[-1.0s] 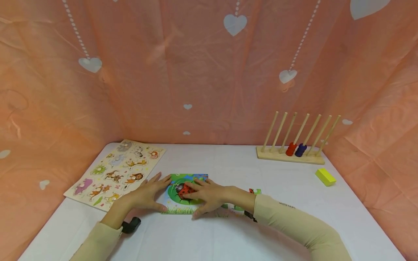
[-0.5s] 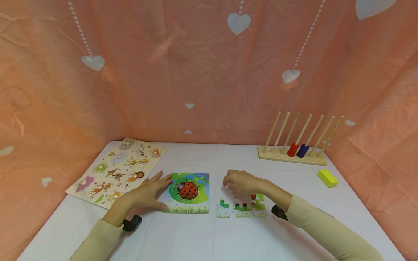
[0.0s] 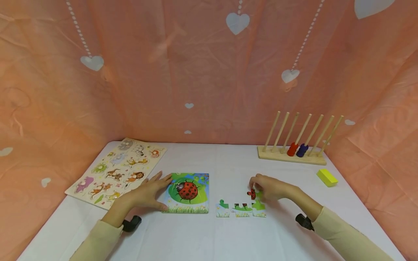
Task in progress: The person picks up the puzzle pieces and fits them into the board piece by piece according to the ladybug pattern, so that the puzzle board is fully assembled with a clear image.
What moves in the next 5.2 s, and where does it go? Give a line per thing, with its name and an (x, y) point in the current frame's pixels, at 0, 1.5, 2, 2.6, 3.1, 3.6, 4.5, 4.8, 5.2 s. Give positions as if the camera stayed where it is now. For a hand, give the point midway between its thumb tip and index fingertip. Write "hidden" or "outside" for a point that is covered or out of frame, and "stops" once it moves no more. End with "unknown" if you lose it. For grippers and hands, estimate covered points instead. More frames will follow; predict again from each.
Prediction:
red and green ladybug puzzle piece: (255, 194) (242, 185) (201, 187) (199, 188) (199, 189) (199, 187) (200, 191) stops
right hand: (254, 195) (238, 182) (198, 186) (193, 190) (192, 191) (192, 204) (190, 211) stops

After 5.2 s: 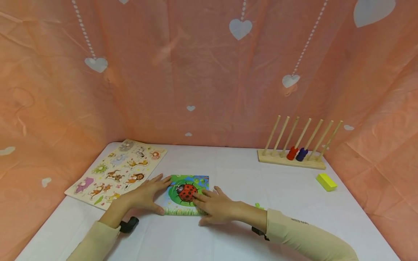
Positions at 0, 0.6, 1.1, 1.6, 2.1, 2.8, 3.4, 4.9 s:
dark green and white corner puzzle piece: (222, 212) (222, 212) (221, 210) (221, 209) (191, 200) (175, 200) (173, 204) (173, 208)
right hand: (193, 212) (211, 207) (217, 211) (216, 211) (188, 199) (172, 196) (173, 203) (174, 219)

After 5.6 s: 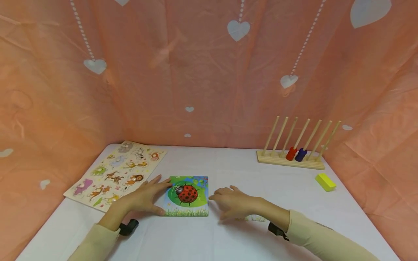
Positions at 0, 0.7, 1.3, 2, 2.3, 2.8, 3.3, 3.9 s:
grass puzzle piece with ladybug legs: hidden (240, 212) (238, 214) (208, 203) (194, 202) (184, 207) stops
right hand: (211, 210) (236, 215) (236, 215) (206, 199) (191, 199) (182, 203) (181, 207) (181, 212)

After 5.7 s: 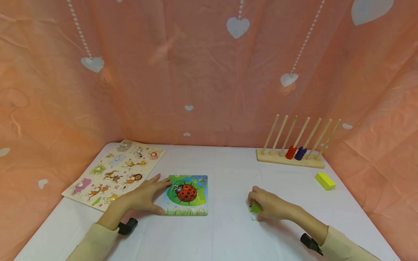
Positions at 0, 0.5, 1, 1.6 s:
light green and white corner puzzle piece: (255, 210) (233, 201) (202, 199) (199, 206)
right hand: (250, 214) (227, 203) (197, 199) (192, 205)

